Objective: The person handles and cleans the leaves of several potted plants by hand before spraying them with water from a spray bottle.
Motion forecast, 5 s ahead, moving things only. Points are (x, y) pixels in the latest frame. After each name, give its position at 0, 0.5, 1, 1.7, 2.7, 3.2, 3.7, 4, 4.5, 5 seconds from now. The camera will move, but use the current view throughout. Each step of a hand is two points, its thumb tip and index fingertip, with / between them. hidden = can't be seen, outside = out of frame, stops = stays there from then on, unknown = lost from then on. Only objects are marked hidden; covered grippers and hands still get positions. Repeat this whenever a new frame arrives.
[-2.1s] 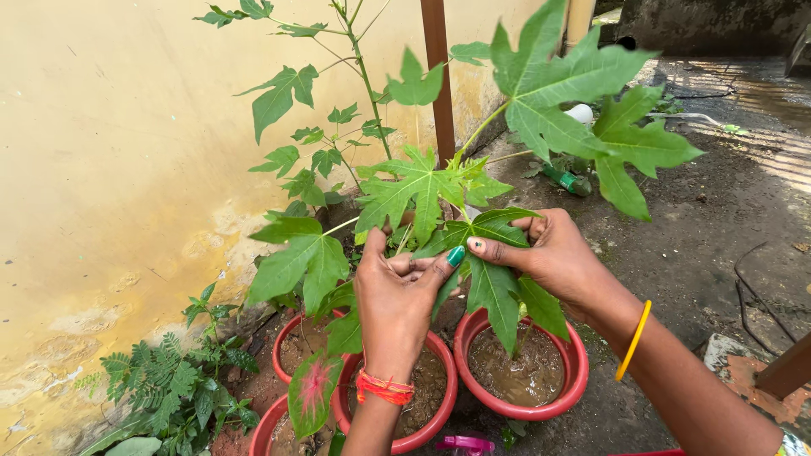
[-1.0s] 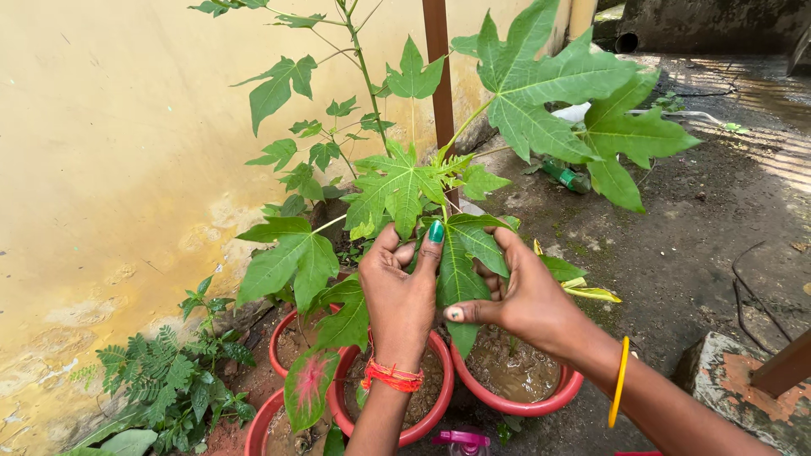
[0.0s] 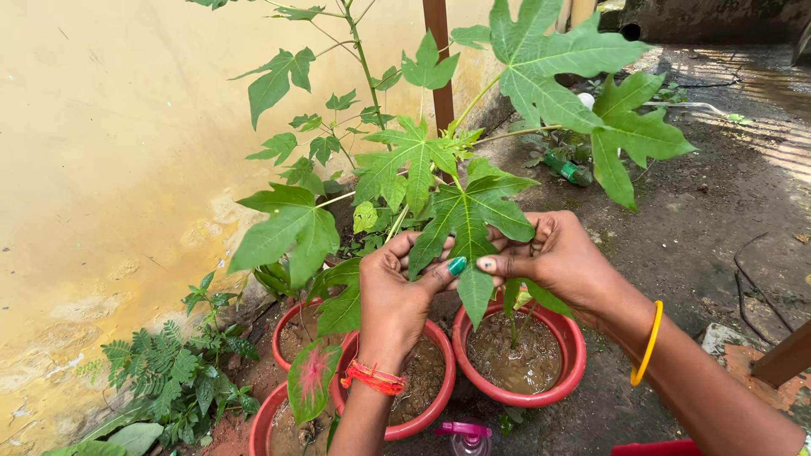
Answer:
deeply lobed papaya leaf: (471, 222) (466, 210) (465, 215) (437, 212) (268, 270) (342, 192) stops
broad green papaya leaf: (630, 133) (630, 133) (630, 133) (630, 133) (490, 225) (441, 300) (467, 313) (482, 314) (471, 312) (471, 304)
left hand: (452, 262)/(447, 241) (458, 255)/(451, 232) (457, 249)/(459, 248) (424, 251)/(420, 225) (238, 301)/(232, 281) (400, 279)/(383, 256) (449, 281)/(447, 272) (471, 283)/(460, 272) (455, 281)/(450, 281) (447, 275)/(447, 271)
right hand: (484, 263)/(485, 247) (476, 260)/(468, 270) (457, 277)/(450, 274) (534, 224)/(520, 210) (490, 207)/(496, 147) (459, 283)/(448, 262) (464, 288)/(468, 277) (471, 281)/(479, 278) (484, 252)/(468, 263) (476, 259)/(466, 261)

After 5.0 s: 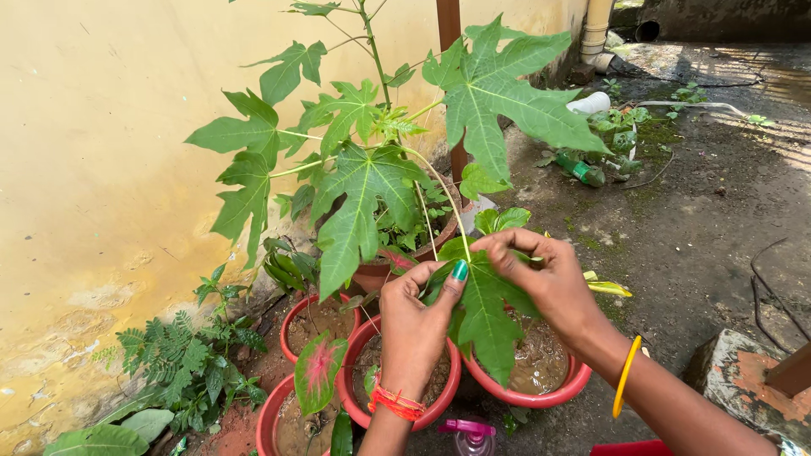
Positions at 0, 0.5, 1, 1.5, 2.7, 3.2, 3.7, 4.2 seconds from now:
broad green papaya leaf: (485, 304) (488, 298) (467, 293) (470, 280) (486, 278) (475, 262) (490, 244) (489, 236)
left hand: (460, 274)/(460, 270) (469, 273)/(468, 275) (442, 275)/(446, 266) (422, 286)/(423, 253) (467, 275)/(461, 266) (454, 266)/(445, 260) (464, 283)/(458, 274) (465, 280)/(456, 271)
right hand: (490, 258)/(480, 260) (489, 250)/(484, 262) (493, 282)/(480, 261) (518, 275)/(503, 249) (482, 278)/(476, 276) (478, 315)/(470, 274) (484, 296)/(484, 265) (481, 308)/(479, 268)

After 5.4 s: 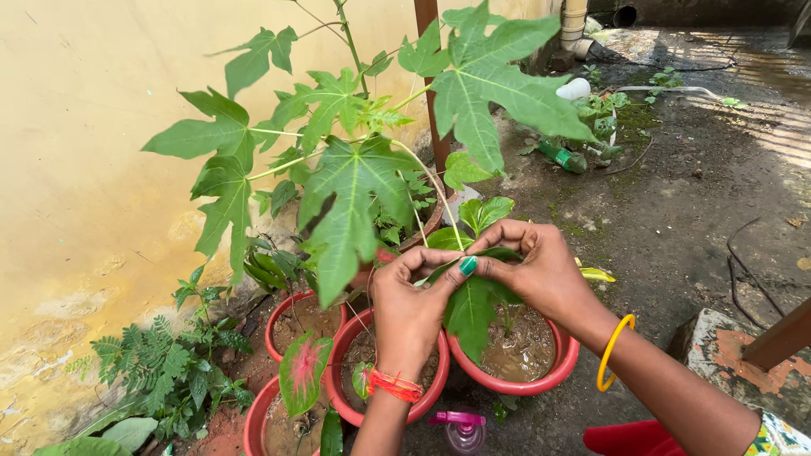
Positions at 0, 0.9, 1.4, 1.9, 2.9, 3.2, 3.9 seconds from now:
broad green papaya leaf: (473, 294) (472, 292) (476, 303) (470, 286) (467, 272) (468, 263) (462, 248)
left hand: (465, 268)/(460, 259) (441, 262)/(438, 253) (458, 265)/(450, 258) (453, 268)/(450, 267) (425, 292)/(425, 252) (411, 281)/(405, 261) (389, 281)/(387, 271)
right hand: (473, 266)/(474, 256) (477, 249)/(471, 249) (470, 262)/(465, 254) (475, 244)/(465, 245) (512, 270)/(502, 255) (517, 254)/(516, 249) (515, 239)/(509, 244)

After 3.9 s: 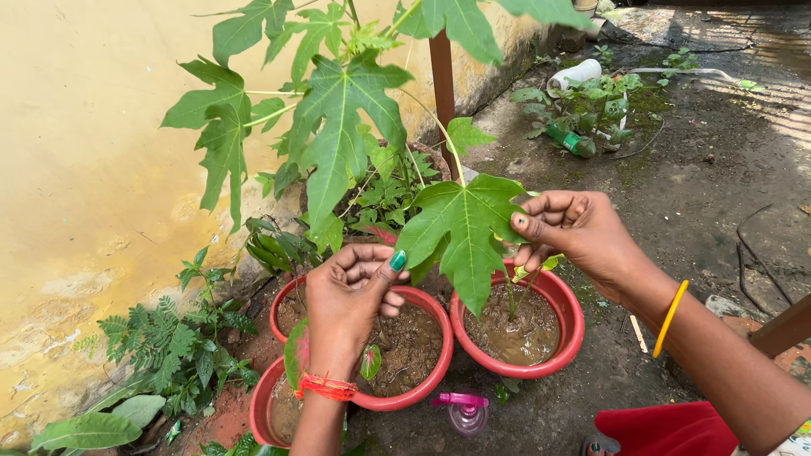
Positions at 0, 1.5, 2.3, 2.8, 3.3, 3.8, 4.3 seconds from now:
pink spray bottle: (466, 413) (443, 421) (452, 371) (451, 372) (476, 365) (466, 367) (463, 369)
pink and green caladium leaf: (297, 352) (297, 352) (297, 352) (349, 362) (370, 351) stops
left hand: (392, 263)/(390, 253) (420, 382)/(434, 363) (326, 327)/(319, 300) (333, 353)/(327, 336) (370, 361)/(366, 337) (368, 369)/(369, 336) (367, 370)/(367, 337)
right hand: (520, 221)/(514, 227) (459, 392)/(454, 385) (395, 351)/(390, 330) (383, 357)/(379, 329) (417, 357)/(419, 338) (407, 365)/(405, 345) (403, 368)/(409, 352)

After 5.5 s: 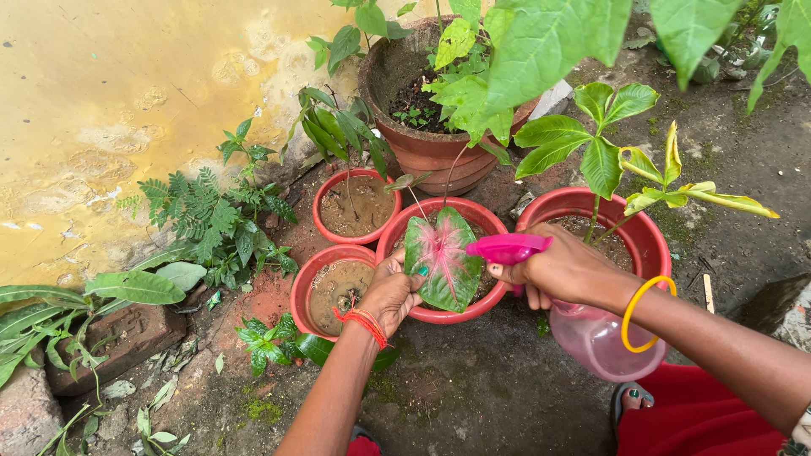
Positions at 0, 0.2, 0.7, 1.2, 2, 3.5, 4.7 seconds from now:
pink spray bottle: (577, 310) (579, 310) (580, 303) (563, 300) (575, 305) (585, 303) (544, 291)
pink and green caladium leaf: (442, 258) (442, 259) (432, 251) (420, 247) (435, 254) (434, 256) (430, 264)
left hand: (426, 276)/(431, 244) (425, 276)/(430, 243) (414, 265)/(419, 237) (399, 257)/(407, 231) (414, 253)/(422, 240) (413, 240)/(420, 244) (418, 265)/(415, 248)
right hand: (491, 268)/(515, 284) (489, 268)/(514, 283) (492, 259)/(510, 270) (470, 258)/(479, 256) (476, 267)/(484, 261) (485, 277)/(481, 255) (509, 261)/(520, 202)

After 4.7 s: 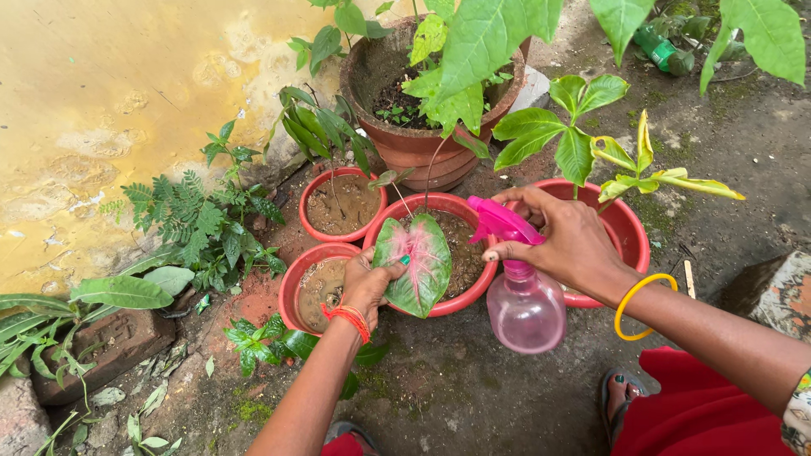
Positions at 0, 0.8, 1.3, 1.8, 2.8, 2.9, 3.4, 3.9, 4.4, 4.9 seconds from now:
pink spray bottle: (522, 285) (494, 326) (484, 342) stops
pink and green caladium leaf: (413, 263) (420, 271) (423, 263) (419, 267) (426, 280) (426, 280) (426, 269) (421, 259) (420, 257) (413, 256)
left hand: (402, 264)/(400, 248) (400, 285)/(400, 263) (402, 283)/(403, 253) (411, 282)/(410, 253) (415, 255)/(406, 246) (412, 251)/(407, 247) (406, 248)/(398, 235) (395, 252)/(393, 235) (405, 259)/(393, 238) (406, 265)/(398, 251)
right hand: (489, 257)/(498, 199) (509, 310)/(505, 300) (467, 264)/(472, 241) (414, 266)/(413, 243) (421, 268)/(423, 254) (420, 265)/(422, 255) (418, 250)/(416, 231) (424, 228)/(422, 232) (423, 241)/(421, 229) (418, 251)/(419, 228)

